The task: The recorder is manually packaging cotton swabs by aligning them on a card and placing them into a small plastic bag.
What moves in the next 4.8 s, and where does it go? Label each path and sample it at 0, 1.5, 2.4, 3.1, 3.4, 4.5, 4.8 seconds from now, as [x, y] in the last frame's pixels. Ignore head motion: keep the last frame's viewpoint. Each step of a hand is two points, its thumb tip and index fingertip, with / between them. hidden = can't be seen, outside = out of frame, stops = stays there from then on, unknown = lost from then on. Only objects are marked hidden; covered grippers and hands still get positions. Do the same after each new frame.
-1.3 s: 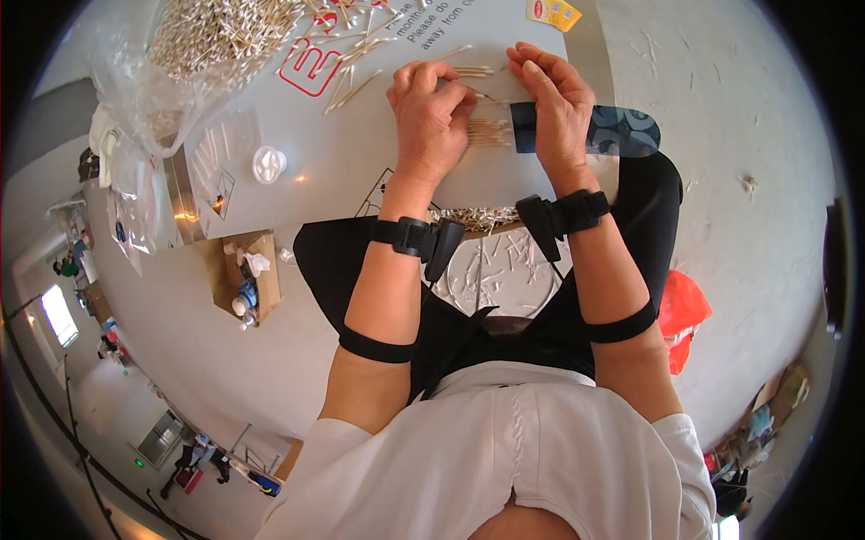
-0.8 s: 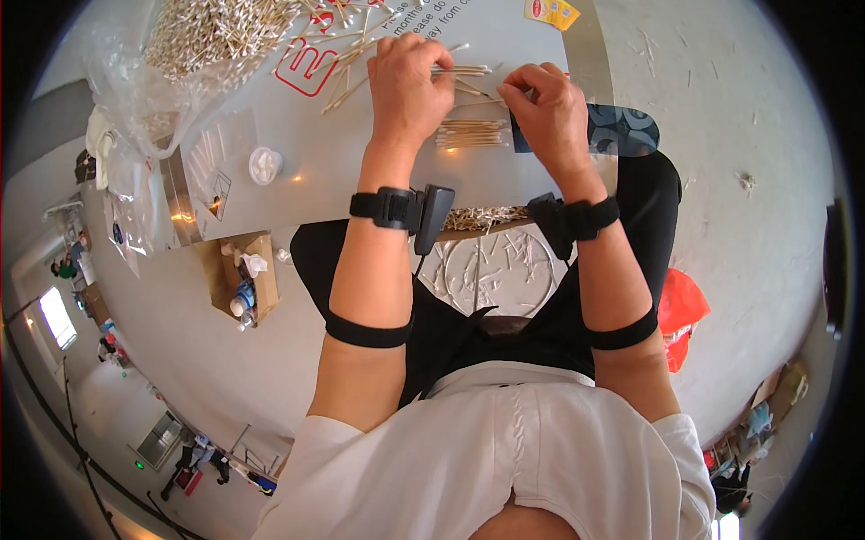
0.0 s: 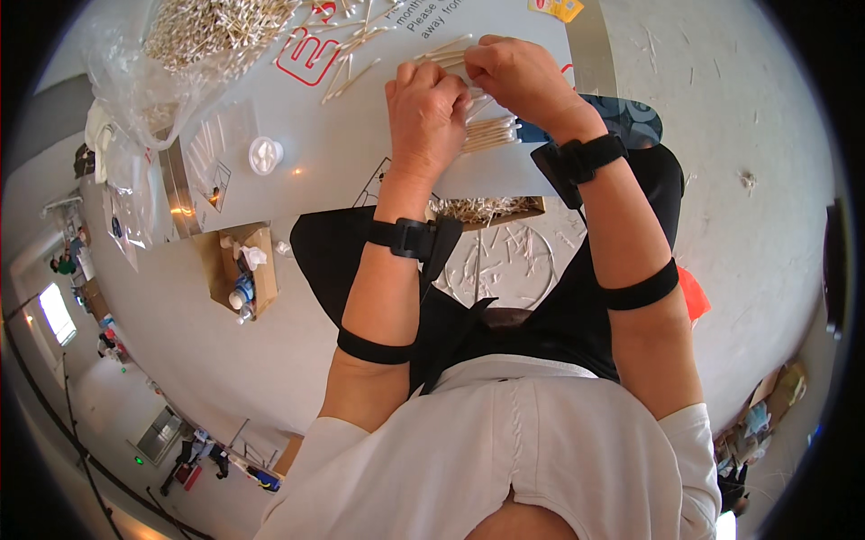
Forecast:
left hand: [460, 104]/[464, 99] [446, 93]/[431, 60] [456, 114]/[454, 110] [458, 126]/[469, 115] [459, 129]/[467, 116] [470, 141]/[473, 134] [443, 118]/[447, 114]
right hand: [479, 71]/[485, 72] [531, 91]/[516, 66] [512, 122]/[513, 115] [515, 131]/[517, 126] [511, 129]/[515, 124] [533, 129]/[535, 123] [529, 153]/[530, 150]

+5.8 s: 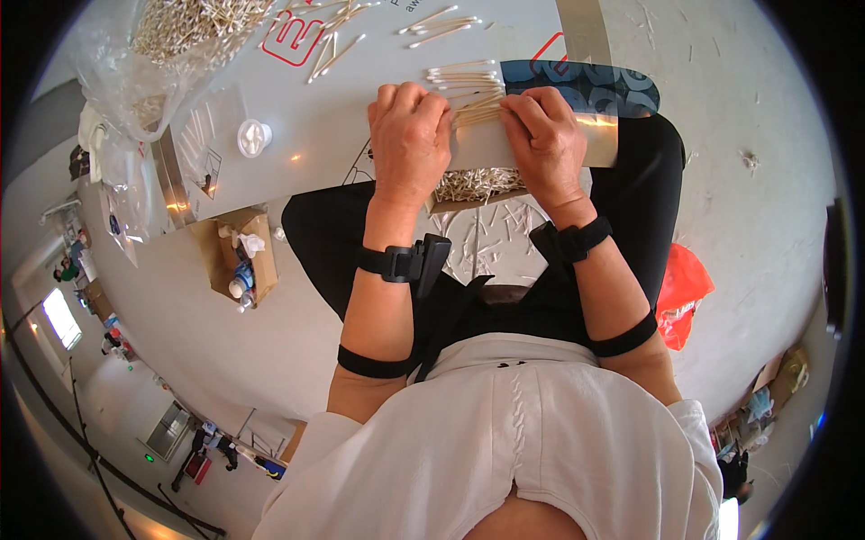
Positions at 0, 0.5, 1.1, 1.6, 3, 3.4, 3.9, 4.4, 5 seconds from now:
left hand: [445, 116]/[447, 113] [422, 109]/[420, 105] [453, 94]/[453, 92] [460, 85]/[458, 82] [428, 103]/[409, 79] [427, 62]/[417, 33] [465, 80]/[463, 75] [460, 68]/[473, 51] [433, 45]/[431, 32]
right hand: [506, 115]/[509, 106] [510, 118]/[511, 107] [512, 118]/[515, 109] [511, 118]/[514, 114] [535, 95]/[539, 76] [522, 56]/[509, 31] [545, 56]/[532, 39] stops

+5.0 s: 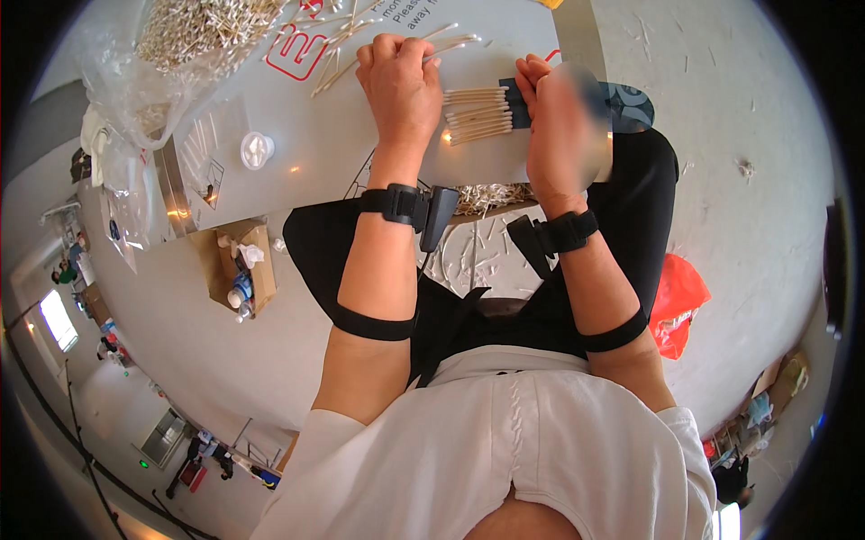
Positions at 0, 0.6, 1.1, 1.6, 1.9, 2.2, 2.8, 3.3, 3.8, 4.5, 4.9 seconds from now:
row of wooden cotton swabs: [477, 115] [480, 114] [486, 106] [487, 105] [487, 105] [487, 105] [490, 103] [481, 104] stops
left hand: [434, 61]/[432, 49] [430, 87]/[415, 54] [439, 69]/[441, 42] [451, 53]/[452, 48] [459, 72]/[461, 70] [465, 68]/[467, 59] [456, 64]/[452, 38] [273, 126]/[270, 126] [279, 134]/[276, 137] [229, 122]/[225, 127] [322, 144]/[318, 149]
right hand: [549, 77]/[531, 59] [531, 79]/[512, 53] [546, 71]/[526, 47] [549, 68]/[528, 47] [549, 70]/[528, 50] [555, 69]/[534, 48] [540, 74]/[522, 50] [594, 89]/[580, 78] [543, 120]/[529, 119] [537, 146]/[526, 146] [470, 181]/[465, 182]

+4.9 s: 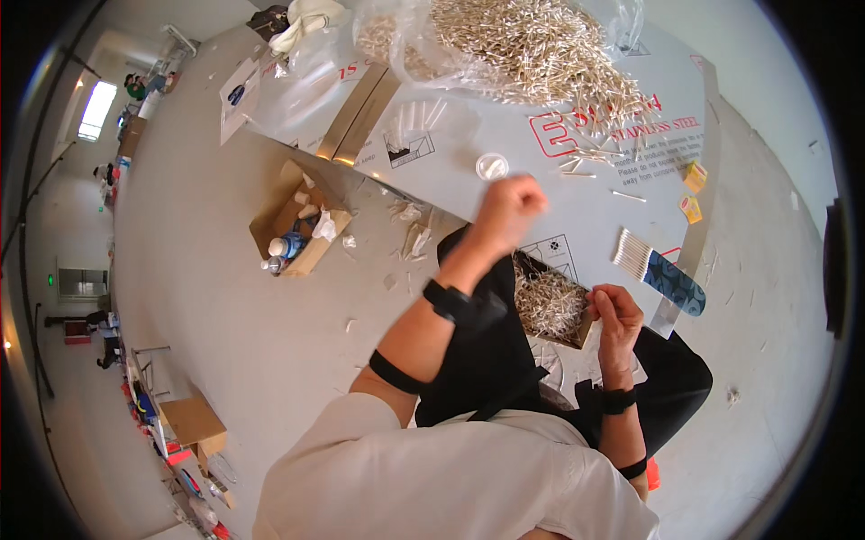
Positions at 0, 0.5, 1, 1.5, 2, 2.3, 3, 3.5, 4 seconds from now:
small clear plastic bag: hidden hidden hidden [659, 308] [670, 310] [685, 299] [714, 274] [704, 294] [700, 298]
left hand: [544, 204]/[539, 205] [622, 309]/[615, 309] [628, 323]/[619, 323] [642, 306]/[633, 303] [649, 325]/[643, 323] [648, 319]/[651, 311] [707, 265]/[705, 262] [697, 279]/[700, 275] [692, 279]/[696, 276]
right hand: [603, 291]/[597, 290] [634, 306]/[625, 308] [638, 315]/[631, 319] [655, 317]/[650, 325] [659, 320]/[655, 327] [652, 323]/[647, 328] [704, 324]/[696, 322] [693, 299]/[685, 298] [686, 300]/[681, 302]

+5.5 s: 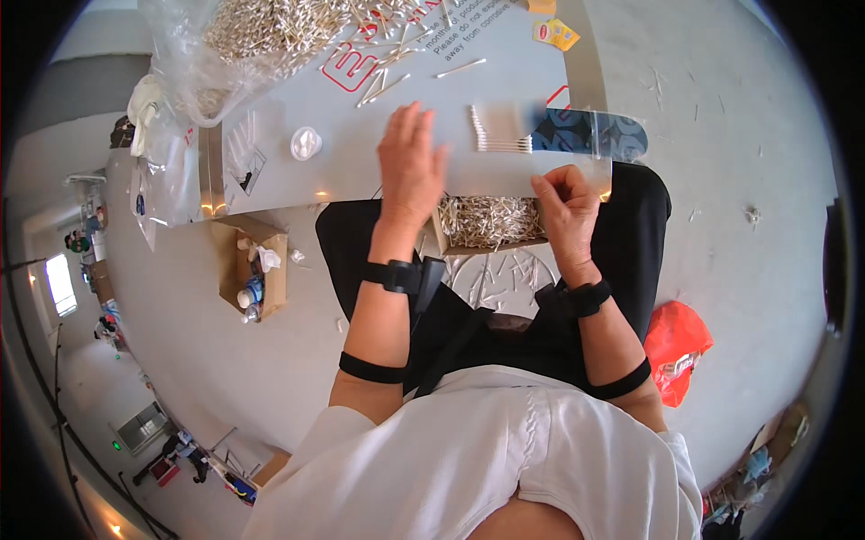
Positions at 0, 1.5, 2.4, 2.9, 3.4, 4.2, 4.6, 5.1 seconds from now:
left hand: [444, 144]/[431, 112] [530, 175]/[501, 109] unknown
right hand: [534, 178]/[543, 188] [534, 153]/[534, 148] stops

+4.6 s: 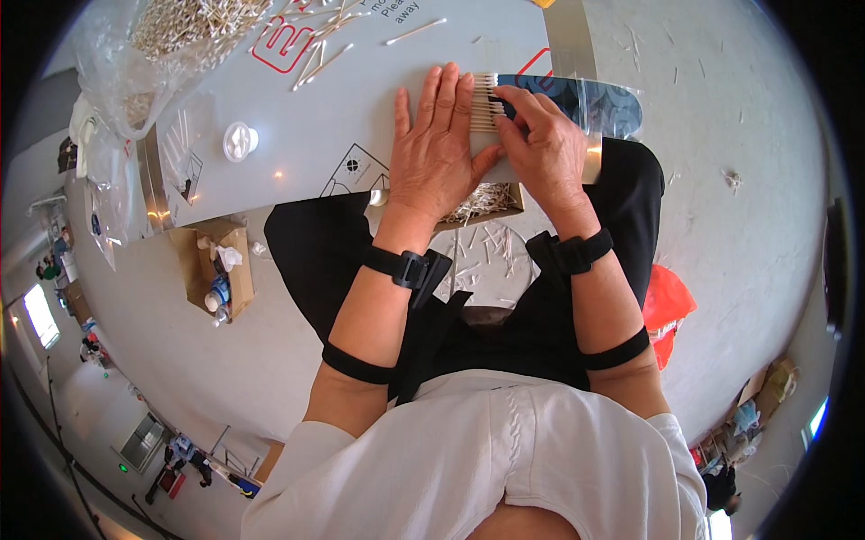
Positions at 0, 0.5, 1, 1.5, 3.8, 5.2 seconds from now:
small clear plastic bag: [597, 107] [597, 107] [598, 108] [602, 108] [580, 101] [600, 108]
right hand: [501, 119]/[501, 98] [501, 121]/[501, 102] [501, 122]/[501, 101] [496, 110]/[501, 82] [577, 100]/[587, 103] [601, 127]/[596, 143]

